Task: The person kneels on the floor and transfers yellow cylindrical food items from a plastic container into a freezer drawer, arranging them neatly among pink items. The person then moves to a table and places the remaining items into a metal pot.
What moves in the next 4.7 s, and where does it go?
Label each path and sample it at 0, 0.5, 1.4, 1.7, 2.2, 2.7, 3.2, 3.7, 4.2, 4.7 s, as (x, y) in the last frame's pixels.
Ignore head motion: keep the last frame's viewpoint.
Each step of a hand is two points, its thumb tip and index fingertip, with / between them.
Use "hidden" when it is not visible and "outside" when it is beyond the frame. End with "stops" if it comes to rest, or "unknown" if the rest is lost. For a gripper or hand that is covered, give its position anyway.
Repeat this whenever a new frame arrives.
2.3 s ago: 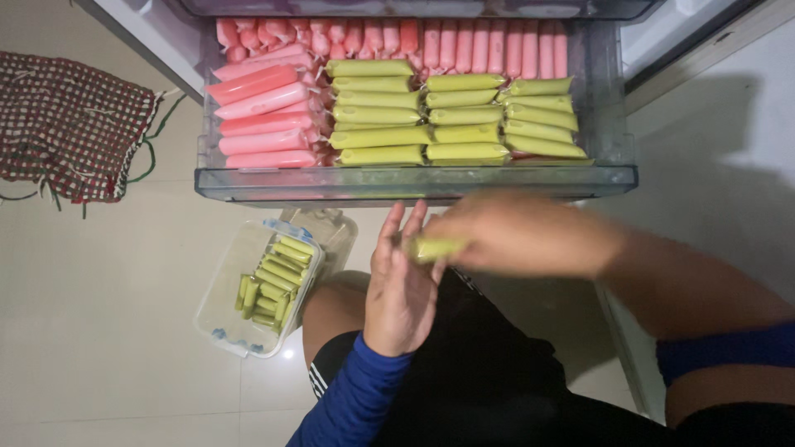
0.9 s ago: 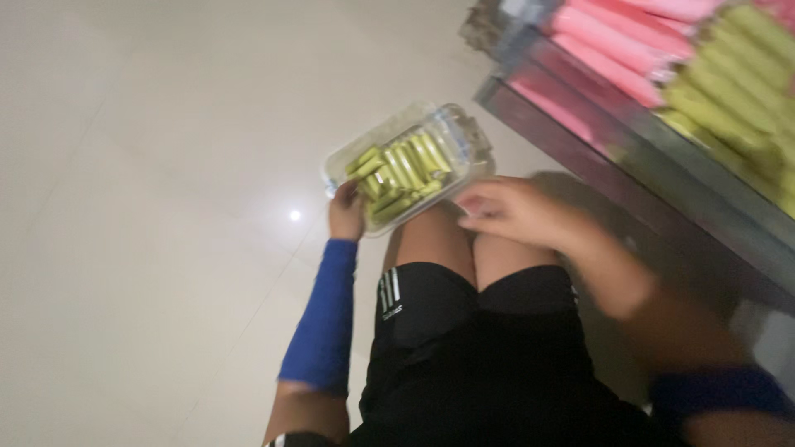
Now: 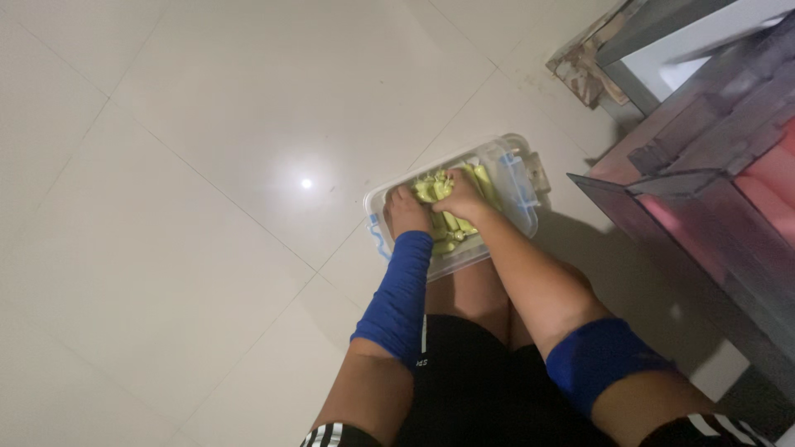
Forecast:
bunch of yellow ice pops: (441, 187) (438, 192) (448, 203) (446, 189) (488, 268) (699, 433) outside outside outside outside
bunch of yellow ice pops: hidden (415, 194) (417, 194) (416, 192) (437, 282) (578, 418) (570, 419) (574, 409) outside outside
left hand: (425, 203)/(405, 188) (423, 201)/(402, 199) (431, 199)/(413, 201) (434, 204)/(423, 186) (417, 267)/(448, 235) (572, 389)/(600, 362) (565, 402)/(590, 366) (571, 394)/(590, 356) (653, 436)/(664, 383) outside/(766, 429)
right hand: (435, 206)/(448, 170) (434, 205)/(447, 172) (440, 214)/(438, 185) (442, 213)/(431, 176) (461, 306)/(466, 233) outside/(671, 390) outside outside outside outside/(768, 400)

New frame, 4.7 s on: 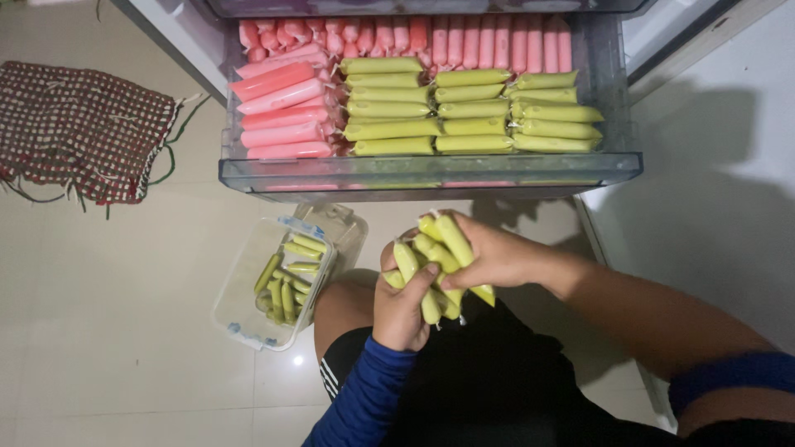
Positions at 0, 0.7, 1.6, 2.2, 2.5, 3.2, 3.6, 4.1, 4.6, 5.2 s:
bunch of yellow ice pops: (420, 281) (390, 305) (378, 328) (381, 325) (387, 294) (479, 194) (560, 42) (577, 51) (572, 47) hidden
small bunch of yellow ice pops: (456, 248) (549, 41) (547, 54) (549, 48) (549, 48) (549, 48) (549, 48) (549, 48) (549, 48) hidden
left hand: (433, 270)/(419, 235) (385, 286)/(381, 266) (372, 310)/(373, 291) (372, 306)/(376, 288) (385, 282)/(379, 260) (414, 277)/(399, 238) (375, 310)/(373, 276) (339, 328)/(342, 296) (325, 343)/(321, 321) (304, 308)/(292, 303)
right hand: (442, 287)/(421, 219) (547, 67)/(561, 57) (567, 86)/(551, 36) (572, 90)/(571, 77) (395, 307)/(398, 267) (496, 228)/(484, 180) (556, 52)/(581, 19) (578, 66)/(581, 29) (584, 64)/(577, 37) (363, 276)/(357, 264)

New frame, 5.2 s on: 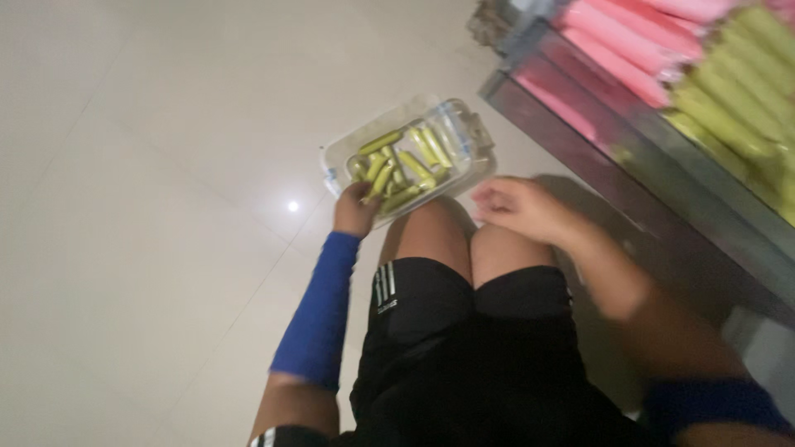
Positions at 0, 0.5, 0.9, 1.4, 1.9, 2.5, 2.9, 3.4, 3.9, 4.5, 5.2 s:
bunch of yellow ice pops: hidden (470, 172) (474, 184) (493, 177) (520, 180) (793, 269) outside outside outside outside outside
bunch of yellow ice pops: hidden (423, 180) (444, 182) (460, 174) (479, 178) (422, 272) (430, 290) (427, 289) (430, 292) (423, 293) (430, 292)
left hand: (376, 199)/(365, 187) (443, 194)/(393, 188) (458, 203)/(426, 193) (476, 187)/(464, 182) (496, 191)/(495, 180) (418, 277)/(436, 248) (424, 290)/(441, 269) (421, 286)/(435, 267) stops
right hand: (481, 216)/(478, 200) (462, 184)/(487, 165) (468, 203)/(490, 174) (484, 195)/(493, 184) (500, 196)/(509, 168) (743, 244)/(720, 190) outside outside outside outside (789, 195)/outside

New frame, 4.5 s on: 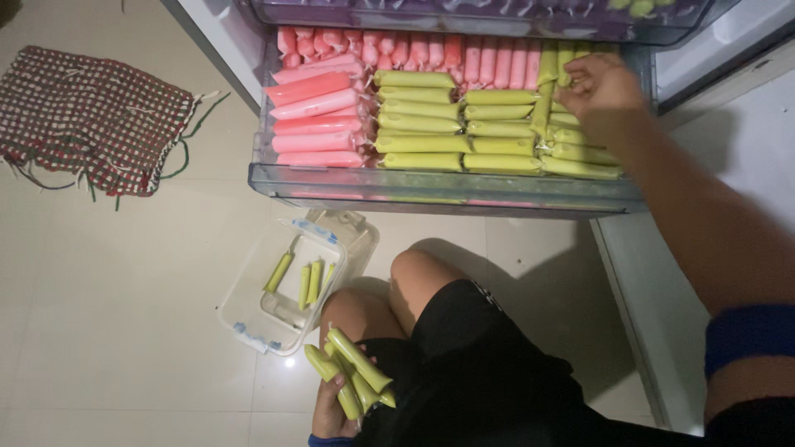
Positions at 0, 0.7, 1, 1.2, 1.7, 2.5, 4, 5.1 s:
bunch of yellow ice pops: (559, 81) (574, 81) (572, 73) (570, 61) (574, 62) (581, 65) stops
bunch of yellow ice pops: (350, 372) (354, 368) (353, 368) (352, 368) (352, 366) (424, 331) (414, 314) (409, 294)
yellow ice pop: hidden hidden hidden hidden hidden (452, 305) (581, 103) (581, 103)
yellow ice pop: hidden hidden hidden hidden hidden hidden (566, 152) (579, 126)
left hand: (340, 374)/(348, 342) (341, 370)/(349, 339) (342, 370)/(350, 340) (342, 370)/(351, 340) (339, 369)/(350, 341) (432, 329)/(429, 298) (426, 308)/(415, 281) (423, 285)/(410, 256)
right hand: (562, 94)/(571, 70) (529, 140)/(535, 109) (544, 119)/(549, 96) (545, 98)/(554, 91) (547, 79)/(526, 48) (435, 310)/(420, 289) (593, 166)/(591, 150) (457, 322)/(444, 280)

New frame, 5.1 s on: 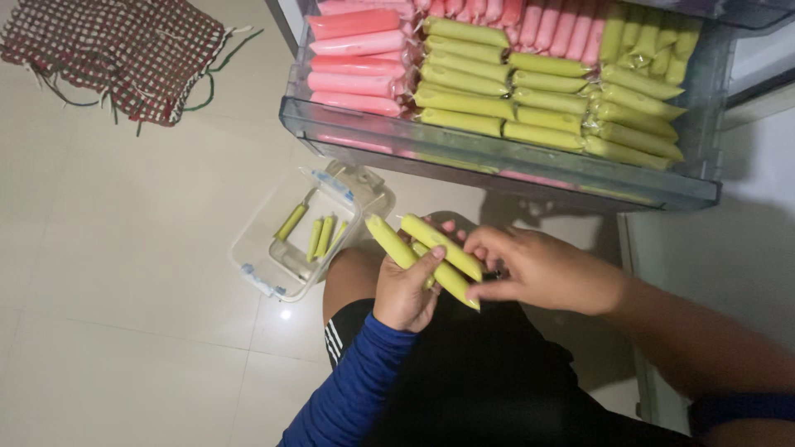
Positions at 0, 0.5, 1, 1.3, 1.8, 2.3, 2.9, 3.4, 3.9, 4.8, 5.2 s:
clear plastic container with blue latches: (296, 235) (296, 235) (296, 235) (296, 235) (296, 235) (296, 235) (296, 235) (296, 235) (296, 235) (309, 227) (328, 266)
bunch of yellow ice pops: (425, 258) (400, 286) (378, 306) (378, 306) (380, 310) (376, 261) (429, 219) (490, 18) outside hidden hidden
yellow ice pop: (442, 246) (576, 84) (531, 18) stops
bunch of four yellow ice pops: (317, 236) (317, 236) (317, 236) (317, 236) (317, 236) (317, 236) (317, 236) (317, 236) (317, 236) (317, 236) (341, 257)
left hand: (440, 251)/(432, 220) (409, 288)/(407, 251) (381, 303)/(381, 276) (385, 306)/(384, 278) (385, 309)/(387, 283) (380, 254)/(372, 225) (437, 217)/(428, 185) (370, 252)/(378, 222) (317, 296)/(330, 268) (283, 276)/(274, 269) (273, 320)/(233, 295)
right hand: (471, 292)/(463, 249) (596, 132)/(595, 106) (533, 26)/(542, 20) (531, 19)/(535, 19) (537, 23)/(537, 19) (441, 264)/(436, 250) (448, 253)/(438, 235) (495, 39)/(518, 24) (500, 40)/outside (402, 228)/(387, 212) (352, 286)/(316, 241)

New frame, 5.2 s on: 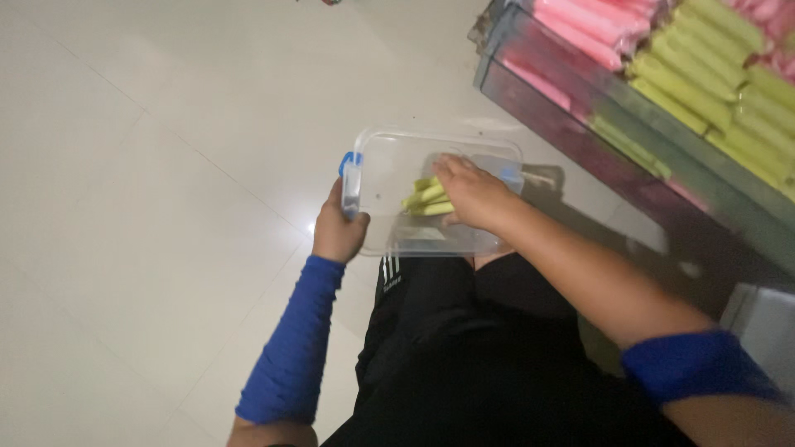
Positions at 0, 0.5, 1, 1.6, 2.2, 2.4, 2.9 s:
clear plastic container with blue latches: (429, 195) (464, 246) (436, 234) (412, 228) (411, 225) stops
bunch of four yellow ice pops: (429, 197) (424, 232) (467, 244) outside outside outside outside
left hand: (361, 217)/(337, 178) (398, 265)/(379, 206) (375, 240)/(353, 192) (353, 246)/(337, 208) (351, 248)/(334, 209) (347, 250)/(329, 214) (347, 251)/(328, 213)
right hand: (446, 223)/(436, 166) (437, 250)/(433, 223) (484, 269)/(478, 233) outside (764, 156)/outside outside (742, 116)/(733, 85)

